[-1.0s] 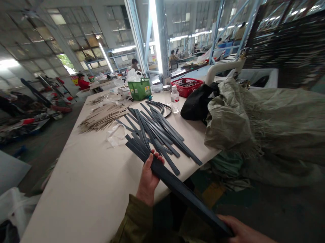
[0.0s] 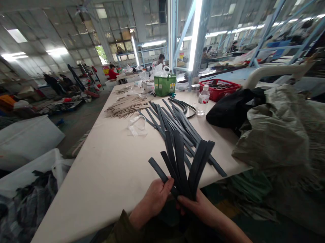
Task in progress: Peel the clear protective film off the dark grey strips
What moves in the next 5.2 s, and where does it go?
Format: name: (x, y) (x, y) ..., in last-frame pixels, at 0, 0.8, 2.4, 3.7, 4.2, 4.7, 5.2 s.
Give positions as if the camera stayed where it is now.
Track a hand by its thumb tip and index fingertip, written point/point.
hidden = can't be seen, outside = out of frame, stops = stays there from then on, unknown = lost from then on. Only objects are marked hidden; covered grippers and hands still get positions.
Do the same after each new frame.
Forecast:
bundle of dark grey strips: (186, 188) (201, 167) (176, 162) (210, 207) (191, 198) (184, 219) (207, 226)
single dark grey strip: (165, 178) hidden (160, 156) (180, 190) (171, 183) (176, 186) (181, 190)
clear plastic film sleeve: hidden (145, 139) (152, 166) (145, 165) (155, 173) (157, 170) (158, 166)
left hand: (173, 179)/(181, 192) (151, 143)/(151, 144) (144, 159)/(142, 163) (157, 165)/(155, 167) (174, 184)/(172, 186) unknown
right hand: (178, 195)/(177, 198) (191, 160)/(190, 166) (166, 167)/(164, 162) (197, 211)/(195, 214) (182, 206)/(183, 211) (188, 235)/(193, 242) outside

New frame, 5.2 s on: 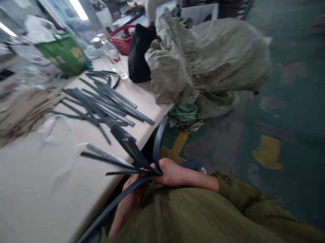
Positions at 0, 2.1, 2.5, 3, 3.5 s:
bundle of dark grey strips: (150, 169) (153, 162) (160, 151) (149, 177) (204, 139)
single dark grey strip: (119, 162) (117, 164) (119, 171) (117, 171) (117, 198)
clear plastic film sleeve: (71, 165) hidden (89, 164) (99, 167) (117, 198)
right hand: (152, 179)/(155, 182) (151, 178)/(153, 178) (150, 167)/(150, 164) (144, 177)/(140, 177) (192, 155)/(194, 158)

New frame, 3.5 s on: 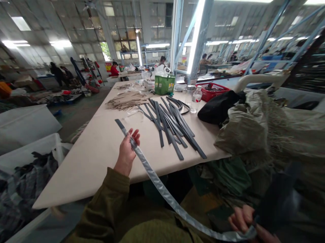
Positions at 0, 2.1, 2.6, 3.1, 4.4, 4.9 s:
bundle of dark grey strips: (272, 213) hidden hidden (184, 148) (171, 153) (174, 151)
single dark grey strip: (160, 188) outside hidden hidden hidden hidden
clear plastic film sleeve: (160, 188) outside hidden hidden hidden hidden
clear plastic film sleeve: (131, 116) (131, 116) (131, 116) (131, 116) (140, 146) (144, 150)
left hand: (131, 134)/(133, 130) outside (1, 163)/outside (107, 128)/(107, 127) (150, 166)/(154, 166) (159, 171)/(159, 170)

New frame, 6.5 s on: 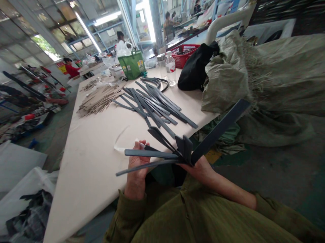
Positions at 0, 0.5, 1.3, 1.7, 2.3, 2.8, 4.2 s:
bundle of dark grey strips: (187, 155) (180, 170) (171, 171) (171, 160) (187, 151) (200, 154) hidden
single dark grey strip: (157, 151) (161, 156) (162, 157) (159, 154) (167, 160) (168, 160) (174, 165)
clear plastic film sleeve: (119, 147) (119, 147) (120, 148) (121, 144) (124, 147) (121, 150) (132, 146)
left hand: (138, 143)/(139, 143) (138, 142)/(140, 143) (140, 144)/(142, 146) (165, 156)/(163, 156) (173, 161)/(178, 160) (171, 161)/(178, 161) (173, 162)/(180, 164)
right hand: (177, 161)/(178, 161) (184, 163)/(181, 165) (186, 164)/(181, 165) (179, 163)/(177, 163) (179, 165)/(186, 170) (189, 165)/(197, 172) unknown

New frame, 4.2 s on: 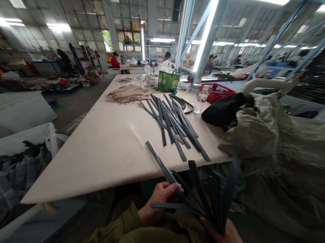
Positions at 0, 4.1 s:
single dark grey strip: (175, 186) (150, 190)
clear plastic film sleeve: (145, 147) (150, 190)
left hand: (177, 183)/(180, 188) (138, 135)/(140, 131)

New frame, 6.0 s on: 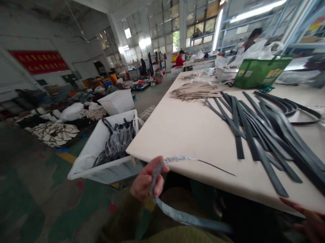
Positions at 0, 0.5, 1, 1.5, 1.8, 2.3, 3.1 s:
bundle of dark grey strips: hidden hidden (317, 238) outside outside hidden hidden
single dark grey strip: (155, 186) (102, 121) hidden hidden hidden hidden hidden
clear plastic film sleeve: (155, 186) (102, 121) hidden hidden hidden hidden hidden
left hand: (152, 177)/(161, 158) (101, 111)/(96, 101) (168, 127)/(165, 125) (241, 152)/(243, 149) outside unknown

